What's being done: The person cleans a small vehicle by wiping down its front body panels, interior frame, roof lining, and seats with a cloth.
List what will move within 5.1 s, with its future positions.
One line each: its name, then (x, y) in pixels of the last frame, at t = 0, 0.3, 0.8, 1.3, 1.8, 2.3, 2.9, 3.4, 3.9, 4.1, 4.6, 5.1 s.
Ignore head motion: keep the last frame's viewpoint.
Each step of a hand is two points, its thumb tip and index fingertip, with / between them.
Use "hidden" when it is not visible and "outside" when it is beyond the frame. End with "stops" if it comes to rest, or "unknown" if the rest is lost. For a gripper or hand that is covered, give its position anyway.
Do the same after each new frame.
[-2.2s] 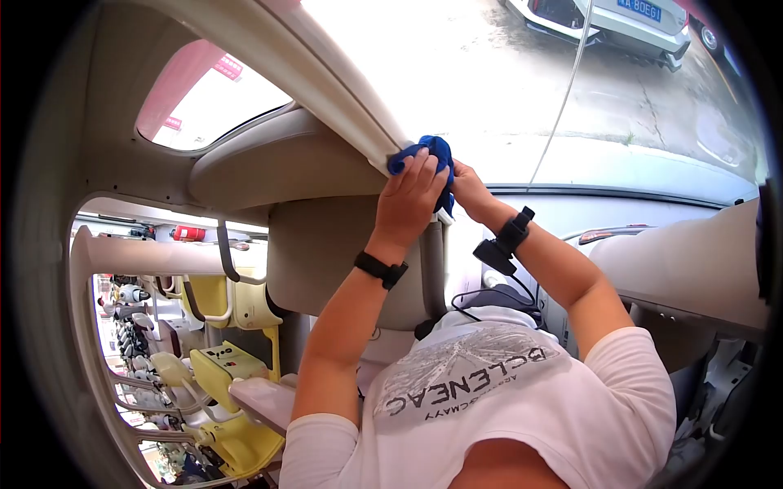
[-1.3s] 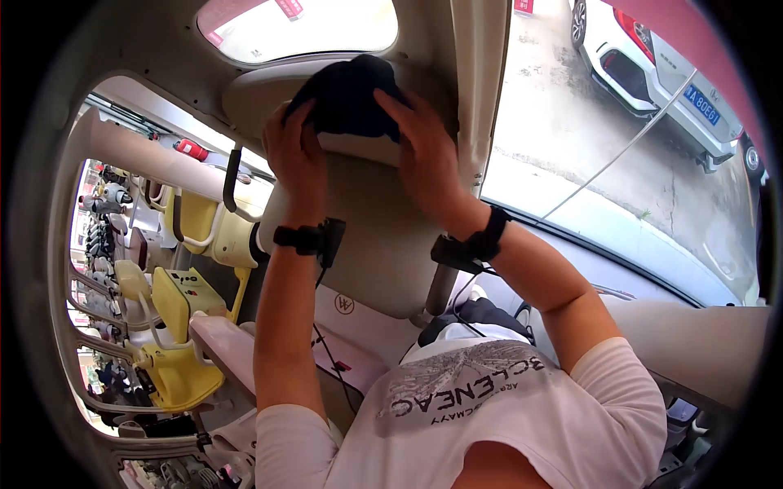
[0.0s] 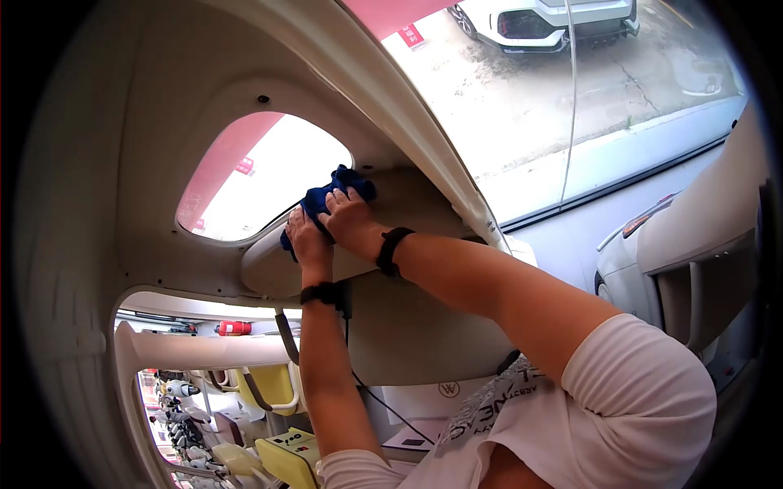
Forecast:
blue cleaning cloth: (328, 198) (343, 195) (371, 192) (348, 203) (329, 204) (298, 223) (258, 250) (254, 252) (254, 264) (276, 261) (370, 253) (336, 237)
left hand: (323, 218)/(305, 202) (344, 213)/(324, 194) (363, 209)/(356, 183) (332, 217)/(326, 194) (296, 230)/(293, 210) (268, 248)/(264, 231) (242, 277)/(234, 263) (246, 275)/(234, 267) (265, 271)/(242, 277) (303, 269)/(277, 271) (392, 269)/(372, 252) (352, 247)/(326, 238)
right hand: (328, 223)/(323, 215) (355, 218)/(346, 207) (393, 217)/(379, 199) (363, 210)/(352, 200) (329, 220)/(316, 206) (303, 244)/(282, 225) (261, 268)/(245, 260) (263, 265)/(242, 263) (270, 269)/(252, 271) (285, 271)/(274, 271) (396, 263)/(376, 263) (371, 244)/(345, 249)

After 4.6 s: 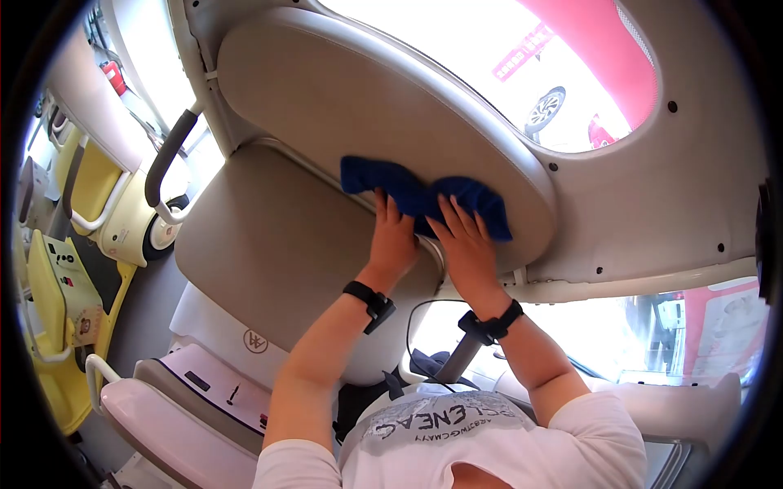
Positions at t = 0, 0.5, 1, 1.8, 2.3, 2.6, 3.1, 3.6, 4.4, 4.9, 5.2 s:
blue cleaning cloth: (423, 198) (454, 158) (450, 211) (498, 333) (530, 322) (478, 316) (475, 326) (493, 316) (692, 304) (606, 246) (553, 263)
left hand: (408, 230)/(421, 197) (435, 179)/(443, 143) (438, 239)/(444, 206) (473, 345)/(480, 327) (506, 343)/(514, 329) (463, 337)/(465, 325) (469, 351)/(472, 332) (483, 324)/(491, 304) (704, 315)/(704, 308) (605, 275)/(606, 261) (557, 289)/(559, 278)
right hand: (449, 243)/(431, 219) (478, 214)/(454, 183) (474, 250)/(460, 230) (543, 358)/(519, 342) (563, 334)/(548, 320) (500, 332)/(489, 318) (492, 346)/(487, 336) (497, 335)/(501, 319) (658, 303)/(683, 296) (588, 267)/(583, 247) (543, 278)/(533, 263)

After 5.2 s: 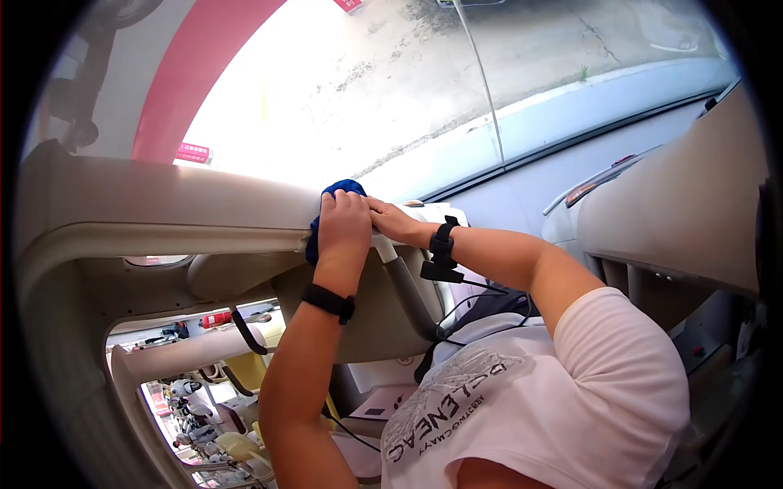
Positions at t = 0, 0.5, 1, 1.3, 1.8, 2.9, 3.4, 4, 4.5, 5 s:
blue cleaning cloth: (335, 202) (182, 166) (319, 184) (345, 192) (283, 169) (288, 190) (391, 226) (315, 196) (318, 210) (80, 220)
left hand: (356, 215)/(355, 198) (142, 170)/(149, 129) (324, 188)/(317, 186) (347, 200)/(345, 195) (273, 177)/(267, 158) (291, 198)/(290, 175) (383, 233)/(380, 219) (324, 218)/(318, 200) (319, 246)/(323, 222) (39, 245)/(31, 217)
right hand: (357, 208)/(349, 204) (209, 187)/(212, 177) (335, 194)/(328, 189) (355, 209)/(351, 205) (290, 203)/(278, 195) (321, 206)/(309, 194) (401, 240)/(395, 242) (346, 209)/(337, 202) (344, 231)/(334, 227) (76, 201)/(89, 187)

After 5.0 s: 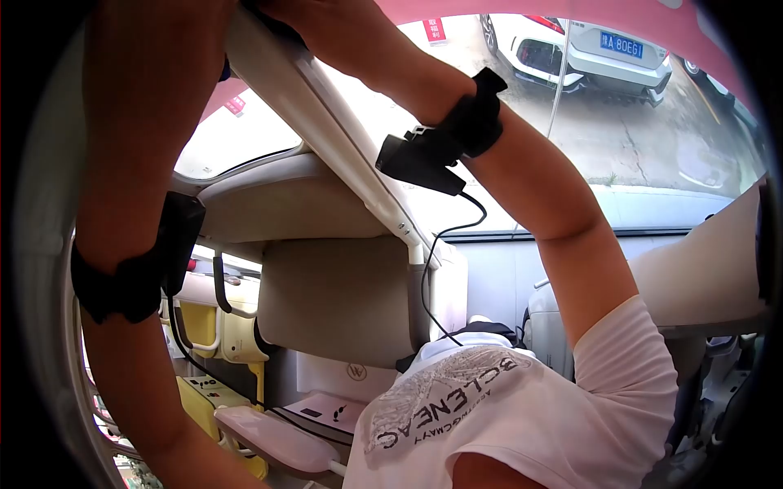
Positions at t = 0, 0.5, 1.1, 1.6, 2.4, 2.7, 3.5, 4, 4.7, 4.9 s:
blue cleaning cloth: (267, 15) (381, 121) (249, 49) (357, 152) (371, 153) (403, 233) (274, 176) (252, 173) (207, 189) (208, 188)
left hand: outside (370, 159)/(386, 129) (218, 92)/(223, 30) (348, 192)/(356, 162) (357, 196)/(358, 167) (383, 259)/(390, 237) (276, 183)/(260, 162) (243, 180)/(238, 169) (193, 201)/(189, 196) (193, 201)/(191, 197)
right hand: (267, 1)/(265, 9) (375, 166)/(368, 157) (275, 47)/(271, 15) (370, 168)/(370, 145) (375, 175)/(384, 147) (417, 252)/(420, 237) (288, 198)/(274, 175) (263, 194)/(248, 174) (214, 212)/(199, 201) (218, 211)/(196, 204)

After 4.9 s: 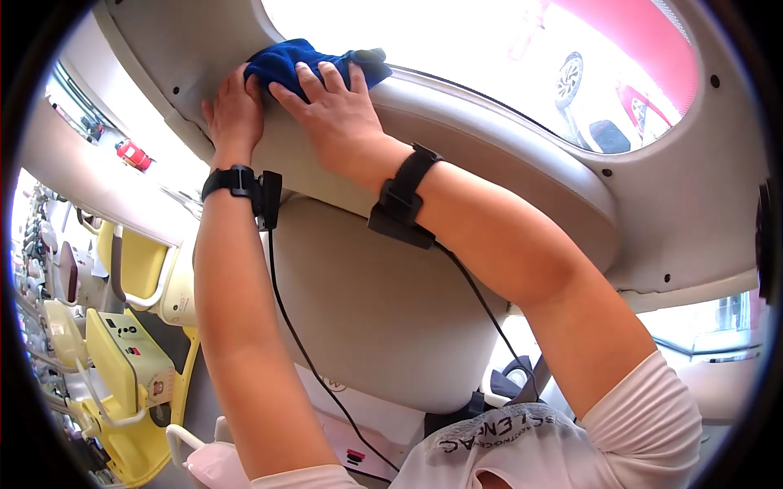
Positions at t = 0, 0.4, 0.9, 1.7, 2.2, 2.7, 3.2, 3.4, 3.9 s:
blue cleaning cloth: (308, 67) (318, 78) (467, 127) (512, 125) (475, 313) (496, 396) (466, 424) (474, 463) outside
left hand: (253, 76)/(245, 65) (290, 82)/(282, 68) (478, 168)/(467, 128) (526, 143)/(511, 117) (477, 323)/(466, 310) (494, 404)/(490, 389) (458, 435)/(446, 420) (476, 484)/(455, 464) outside
right hand: (314, 122)/(276, 84) (356, 135)/(326, 92) (547, 207)/(527, 162) (561, 212)/(558, 162) (526, 334)/(502, 322) (522, 400)/(499, 399) (513, 417)/(493, 415) (514, 437)/(492, 444) outside

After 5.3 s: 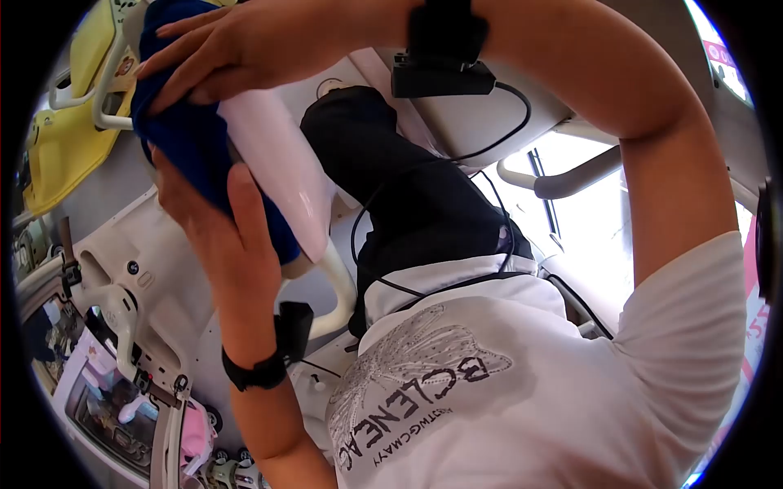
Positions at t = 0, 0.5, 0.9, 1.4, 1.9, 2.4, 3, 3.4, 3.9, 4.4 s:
blue cleaning cloth: (196, 134) (165, 111) (162, 132) (189, 152) (213, 138) (154, 122) (149, 119) (234, 249) (145, 108) (171, 163)
left hand: (238, 168)/(159, 143) (228, 161)/(166, 151) (288, 223)/(224, 177) (296, 245)/(240, 209) (308, 266)/(219, 255) (212, 173)/(177, 188) (212, 146)/(158, 154) (292, 279)/(256, 307) (166, 90)/(118, 113) (245, 181)/(176, 193)
right hand: (205, 102)/(167, 108) (165, 87)/(133, 112) (190, 66)/(181, 98) (180, 72)/(173, 97) (172, 67)/(159, 97) (178, 44)/(155, 71) (182, 51)/(150, 79) (288, 205)/(249, 242) (168, 30)/(147, 57) (196, 84)/(154, 119)

